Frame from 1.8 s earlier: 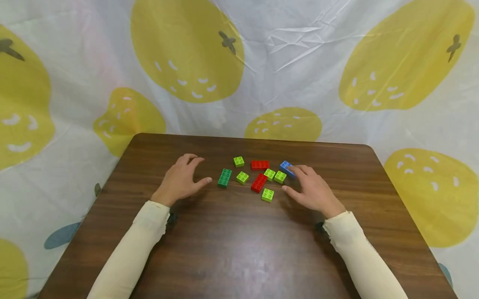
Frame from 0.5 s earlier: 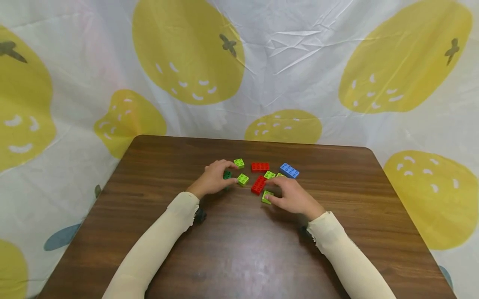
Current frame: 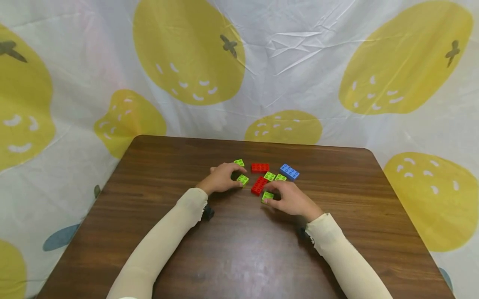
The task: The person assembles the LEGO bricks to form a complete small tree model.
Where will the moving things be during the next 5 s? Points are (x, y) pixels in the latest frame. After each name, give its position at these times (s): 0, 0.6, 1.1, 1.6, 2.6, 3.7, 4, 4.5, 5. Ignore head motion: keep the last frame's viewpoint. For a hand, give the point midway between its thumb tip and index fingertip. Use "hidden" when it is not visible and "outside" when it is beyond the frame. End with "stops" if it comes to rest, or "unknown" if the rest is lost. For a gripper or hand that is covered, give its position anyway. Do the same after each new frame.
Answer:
lime green square brick: (242, 179) (243, 180) (241, 181) (244, 192) (252, 212) stops
lime green square brick: (267, 197) (268, 197) (266, 196) (262, 194) (253, 205) stops
left hand: (247, 177) (248, 180) (247, 181) (249, 191) (256, 206) stops
right hand: (265, 193) (267, 196) (267, 194) (263, 193) (255, 202) (252, 204) (254, 206) (254, 205) (263, 191)

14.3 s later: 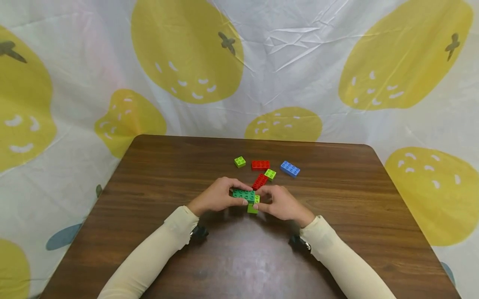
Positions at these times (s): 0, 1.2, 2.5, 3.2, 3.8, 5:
red long brick: (260, 181) (260, 181) (260, 185) (264, 182) (266, 190) (265, 198)
right hand: (255, 200) (258, 188) (257, 185) (261, 181) (262, 188) (260, 198)

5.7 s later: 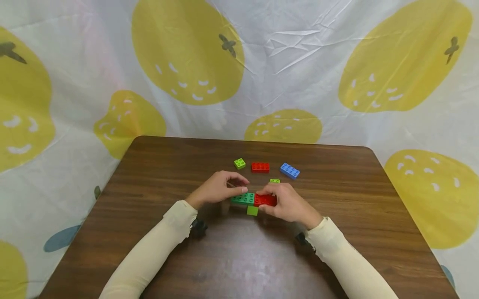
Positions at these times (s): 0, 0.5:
left hand: (250, 185) (249, 169)

